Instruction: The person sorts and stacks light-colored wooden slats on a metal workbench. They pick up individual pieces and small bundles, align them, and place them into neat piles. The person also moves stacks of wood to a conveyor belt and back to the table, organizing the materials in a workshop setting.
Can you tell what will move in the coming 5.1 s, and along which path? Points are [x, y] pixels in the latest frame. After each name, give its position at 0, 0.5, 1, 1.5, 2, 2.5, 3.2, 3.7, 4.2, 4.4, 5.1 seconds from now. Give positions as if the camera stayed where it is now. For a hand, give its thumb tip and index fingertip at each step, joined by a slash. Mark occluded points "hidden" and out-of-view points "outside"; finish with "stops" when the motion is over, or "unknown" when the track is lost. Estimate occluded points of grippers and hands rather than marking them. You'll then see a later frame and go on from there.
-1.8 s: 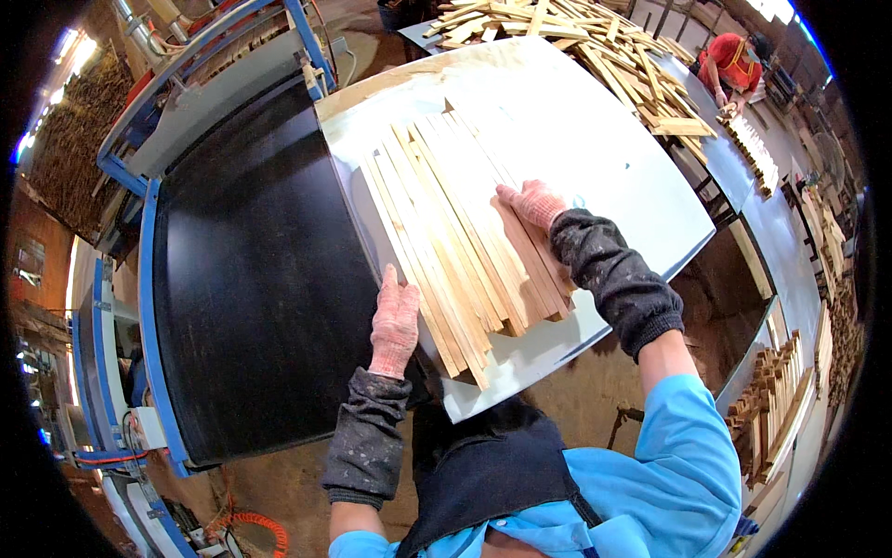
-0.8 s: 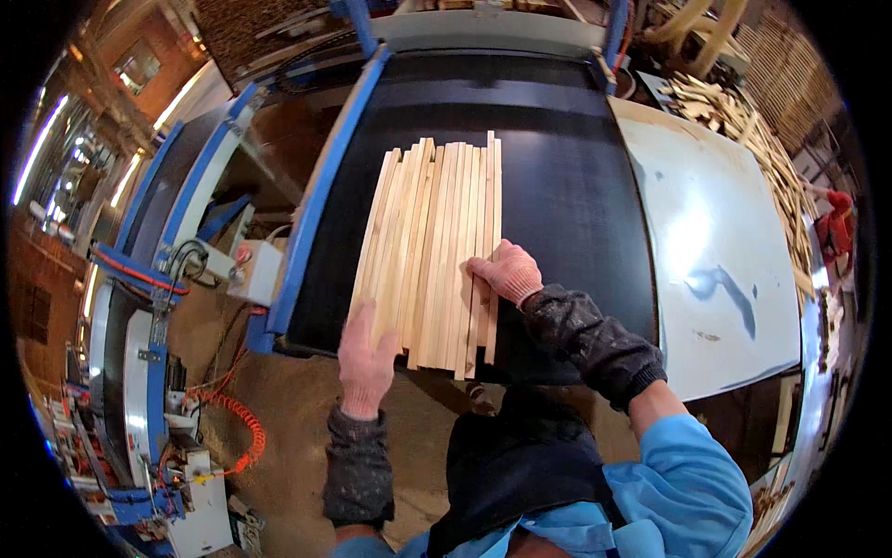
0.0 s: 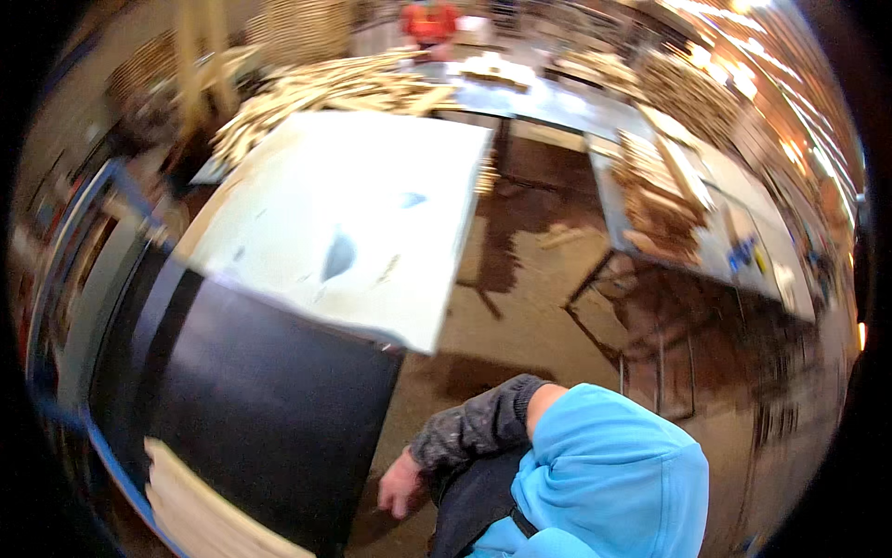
left hand: [398, 490]/[401, 487] [512, 393]/[509, 398] [592, 335]/[585, 339] [555, 294]/[547, 297] [584, 276]/[576, 276] [528, 260]/[521, 260] [513, 237]/[507, 242] [516, 175]/[513, 182] [533, 126]/[530, 133] [531, 109]/[528, 114] [516, 91]/[502, 90]
right hand: [401, 505]/[399, 496] [567, 407]/[567, 407] [562, 418]/[559, 418] [576, 371]/[570, 384] [561, 350]/[557, 354] [583, 338]/[579, 346] [578, 228]/[575, 239] [565, 173]/[565, 183] [554, 135]/[552, 142] [554, 125]/[552, 133] [545, 99]/[545, 105]

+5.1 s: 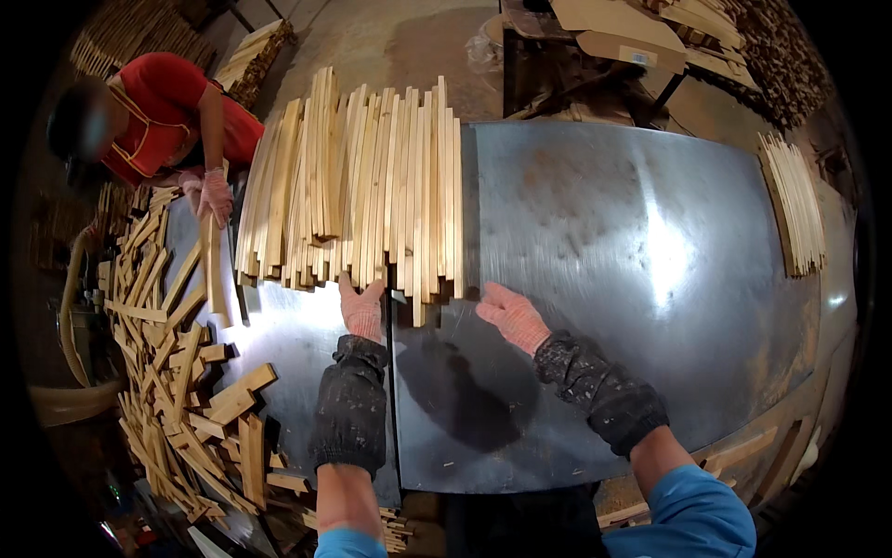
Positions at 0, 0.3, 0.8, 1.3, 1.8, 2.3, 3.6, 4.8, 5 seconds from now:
bundle of light wooden slats: [404, 190] [419, 190] [420, 191] [416, 190] [458, 235] [506, 368] [504, 392] stops
left hand: [380, 281]/[346, 272] [391, 290]/[358, 277] [377, 279]/[354, 275] [390, 268]/[359, 259] [451, 336]/[422, 311] [476, 460]/[453, 429] [431, 481]/[421, 457] [434, 497]/[426, 476] [433, 495]/[425, 475]
right hand: [478, 309]/[487, 288] [462, 272]/[483, 248] [466, 251]/[486, 229] [463, 241]/[489, 220] [514, 298]/[534, 277] [548, 436]/[559, 411] [540, 478]/[550, 463] [493, 487]/[494, 492] [494, 482]/[494, 486]

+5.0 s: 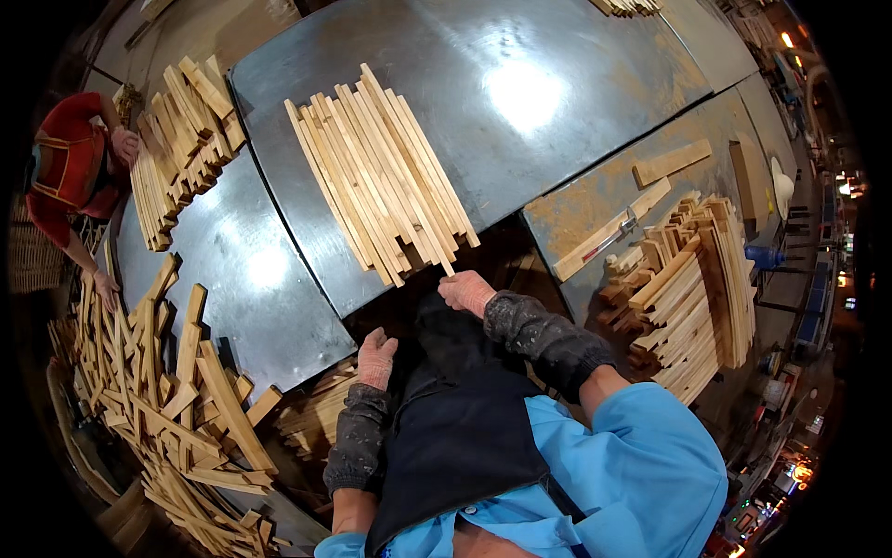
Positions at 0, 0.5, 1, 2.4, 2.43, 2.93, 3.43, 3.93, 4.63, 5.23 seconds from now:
bundle of light wooden slats: [381, 176] [381, 176] [383, 174] [381, 178] [380, 179] [381, 178] [327, 263] outside outside outside
left hand: [395, 339]/[380, 327] [380, 314]/[371, 304] [382, 257]/[365, 253] [352, 229]/[323, 228] [352, 224]/[322, 224] [368, 212]/[338, 209] [351, 318]/[309, 322] outside outside outside
right hand: [439, 287]/[442, 291] [449, 273]/[446, 279] [530, 305]/[528, 302] [441, 162]/[452, 157] [436, 161]/[447, 158] [414, 164]/[429, 163] [370, 227]/[383, 205] outside/[381, 536] outside outside

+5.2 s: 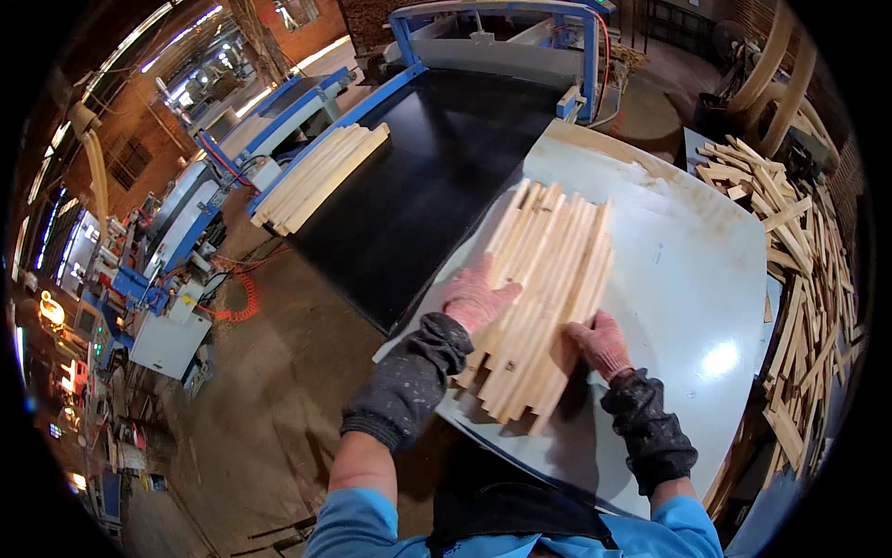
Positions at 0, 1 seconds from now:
bundle of light wooden slats: [537, 297] [366, 199]
left hand: [516, 289]/[483, 254] [352, 199]/[339, 179]
right hand: [570, 326]/[579, 324] [365, 219]/[392, 221]

